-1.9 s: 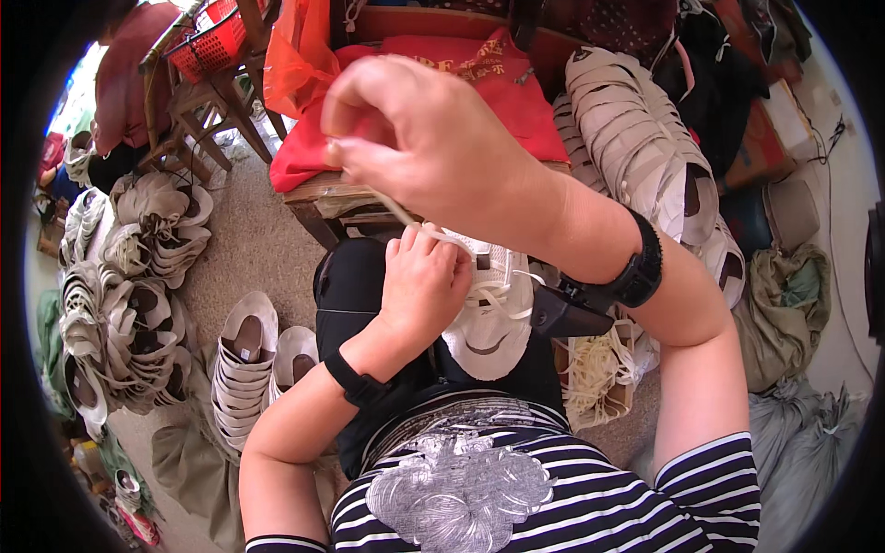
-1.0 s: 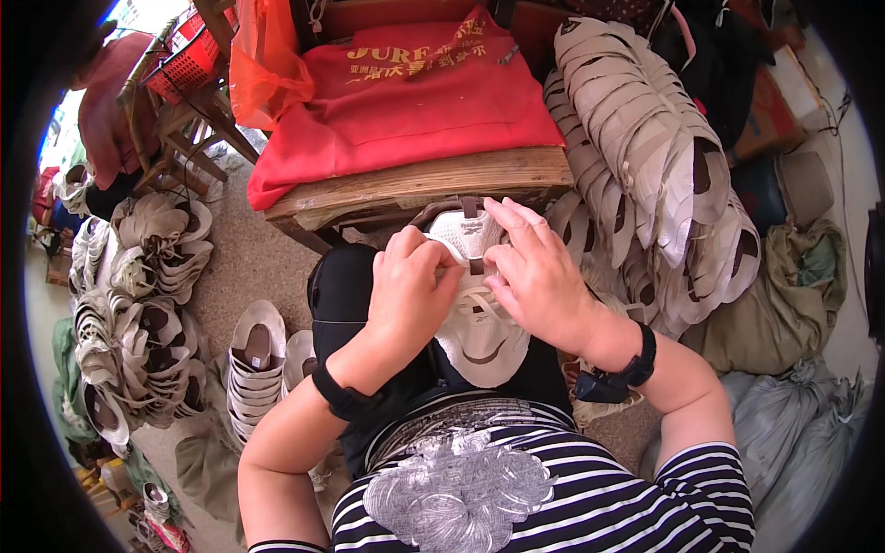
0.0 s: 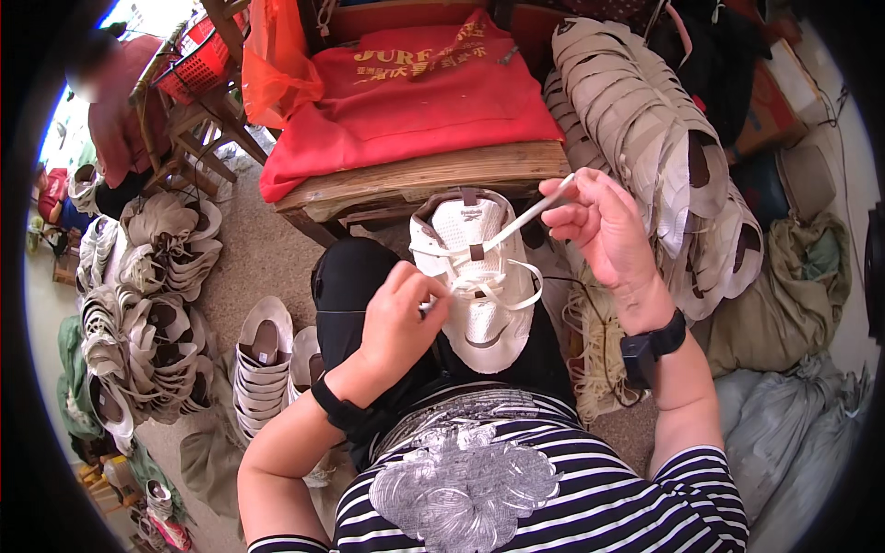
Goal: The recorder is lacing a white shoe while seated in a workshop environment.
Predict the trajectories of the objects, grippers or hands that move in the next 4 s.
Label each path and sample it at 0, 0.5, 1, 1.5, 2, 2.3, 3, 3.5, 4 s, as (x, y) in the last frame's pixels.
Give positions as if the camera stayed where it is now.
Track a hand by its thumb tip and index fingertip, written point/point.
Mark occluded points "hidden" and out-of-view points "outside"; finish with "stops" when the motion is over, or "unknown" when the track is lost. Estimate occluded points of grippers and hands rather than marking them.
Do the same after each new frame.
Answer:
white shoelace: (484, 268) (493, 264) (479, 272) (476, 270) (467, 266) (464, 266) (478, 270) (473, 263) (474, 271)
left hand: (440, 298)/(436, 294) (442, 271)/(431, 271) (448, 255)/(443, 243) (397, 256)/(398, 253) (304, 257)/(305, 248) (315, 263)/(317, 254) (289, 269)/(296, 263) (191, 223)/(190, 201) (236, 269)/(235, 259)
right hand: (589, 176)/(583, 185) (797, 150)/(796, 161) (502, 287)/(516, 260) (524, 271)/(524, 269) (495, 253)/(501, 236) (490, 261)/(494, 246) (561, 247)/(563, 250) (612, 198)/(603, 192) (690, 235)/(681, 226)

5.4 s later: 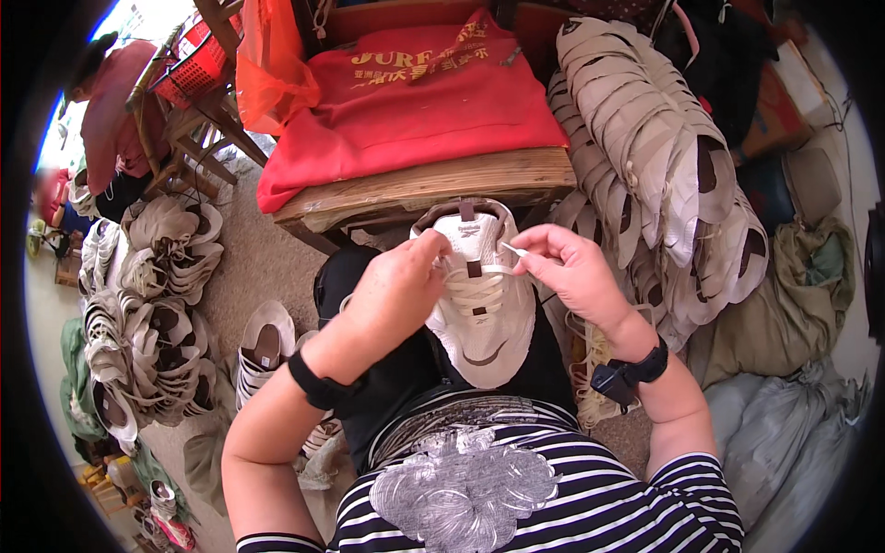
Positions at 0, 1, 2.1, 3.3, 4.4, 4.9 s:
white shoelace: (474, 283) (474, 282) (447, 277) (476, 273) (473, 280) (475, 268)
left hand: (437, 271)/(440, 256) (470, 202)/(471, 216) (421, 189)/(433, 201) (420, 257)/(426, 247) (444, 250)/(441, 250) (292, 261)/(300, 262)
right hand: (525, 256)/(518, 249) (520, 261)/(503, 244) (461, 243)/(452, 253) (524, 241)/(525, 238) (518, 260)/(523, 256) (539, 242)/(519, 225)

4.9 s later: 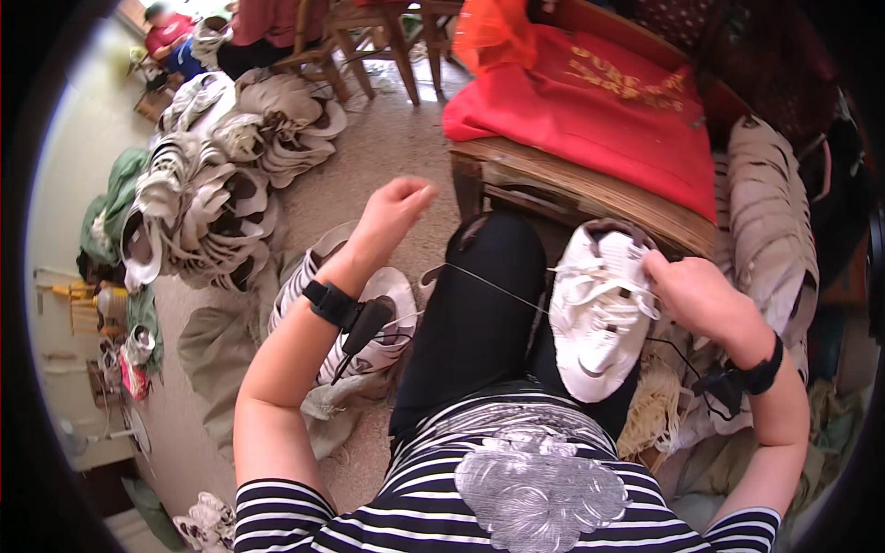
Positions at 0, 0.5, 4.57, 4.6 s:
left hand: (435, 195)/(439, 200) (422, 277)/(428, 295) (604, 266)/(614, 215) (603, 265)/(614, 214)
right hand: (666, 292)/(657, 269) (653, 273)/(658, 277) (724, 368)/(716, 360) (722, 370)/(714, 362)

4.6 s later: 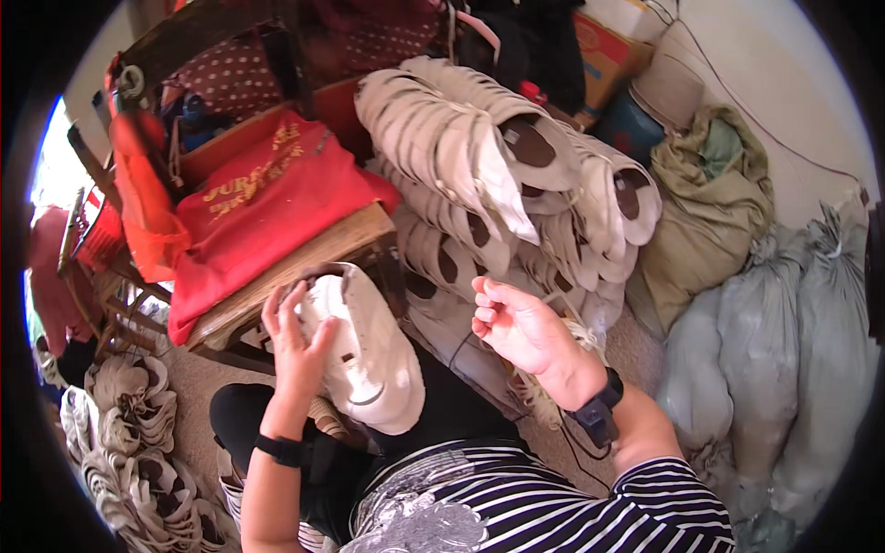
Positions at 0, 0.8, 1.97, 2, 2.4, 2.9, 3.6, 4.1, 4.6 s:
white shoelace: hidden hidden hidden hidden hidden hidden (420, 356) (378, 378) (367, 353)
left hand: (330, 323)/(301, 286) (323, 321)/(297, 285) (323, 323)/(297, 287) (321, 323)/(296, 287) (317, 323)/(292, 287) (317, 340)/(289, 299) (374, 406)/(392, 414) (381, 392)/(381, 388) (365, 368)/(358, 350)
right hand: (490, 285)/(478, 288) (492, 332)/(491, 347) (474, 345)/(471, 342) (475, 345)/(472, 343) (510, 321)/(511, 327) (515, 298)/(517, 298) (475, 312)/(479, 310) (390, 381)/(378, 370) (380, 351)/(381, 345)

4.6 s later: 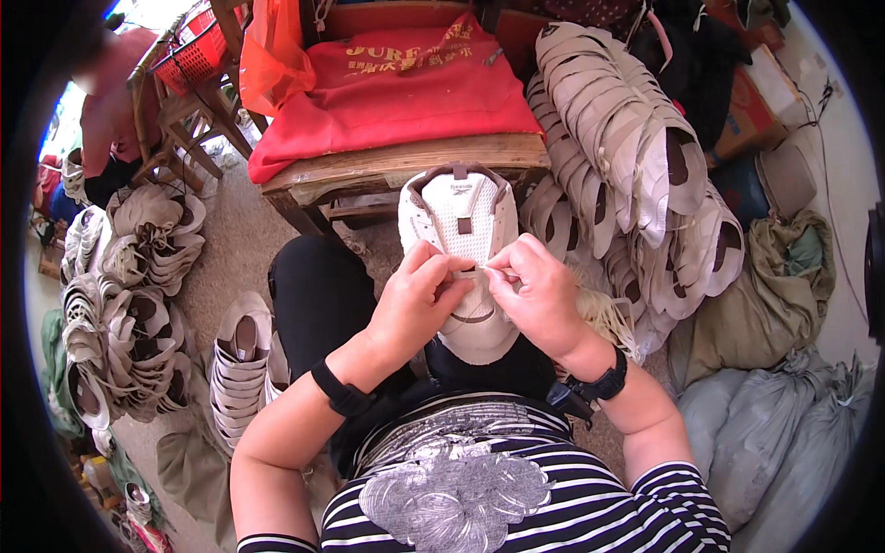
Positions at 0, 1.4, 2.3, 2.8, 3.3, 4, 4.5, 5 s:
white shoelace: (478, 271) (463, 272) (454, 272) (469, 269) (472, 267) (462, 269) (459, 267) (474, 258)
left hand: (466, 286)/(470, 264) (455, 279)/(454, 263) (188, 326)/(194, 320) (420, 273)/(422, 278) (443, 268)/(444, 286) (429, 283)/(434, 260) (451, 254)/(440, 257) (471, 246)/(470, 245)
right hand: (494, 275)/(500, 269) (476, 275)/(480, 265) (617, 321)/(610, 321) (628, 334)/(625, 333) (518, 258)/(511, 264) (490, 271)/(499, 266) (497, 267)/(486, 239) (505, 274)/(491, 246)

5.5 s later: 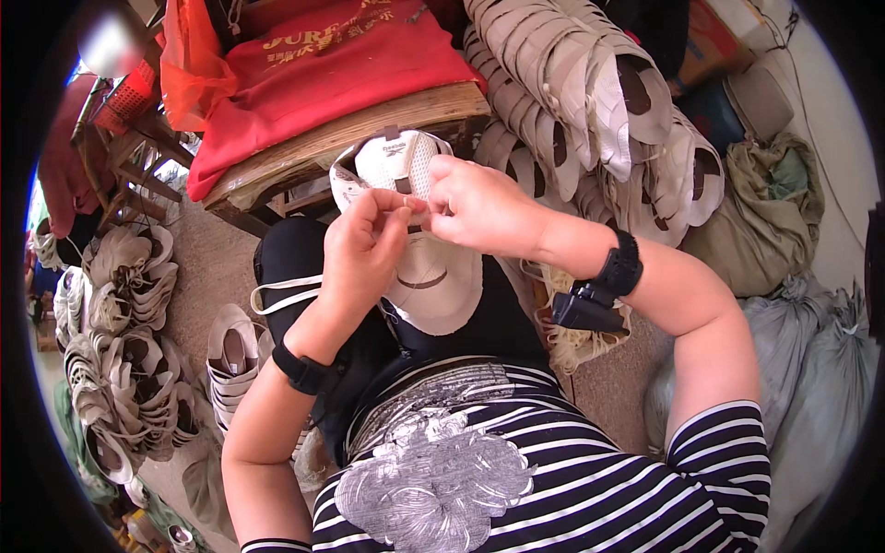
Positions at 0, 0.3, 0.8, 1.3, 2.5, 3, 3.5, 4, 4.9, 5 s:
white shoe upper: (419, 235) (417, 237) (411, 236) (386, 218) (405, 236) (391, 240) (398, 238) stops
white shoelace: (419, 224) (424, 221) (405, 217) (458, 219) (372, 191) (323, 238) (263, 205) (396, 236) (410, 245) (409, 244)
left hand: (402, 212)/(409, 208) (399, 211)/(401, 205) (398, 212)/(392, 194) (461, 306)/(488, 331) (204, 61)/(257, 134) (203, 239)/(213, 229) unknown
right hand: (428, 219)/(442, 214) (423, 162)/(423, 180) (409, 220)/(412, 212) unknown

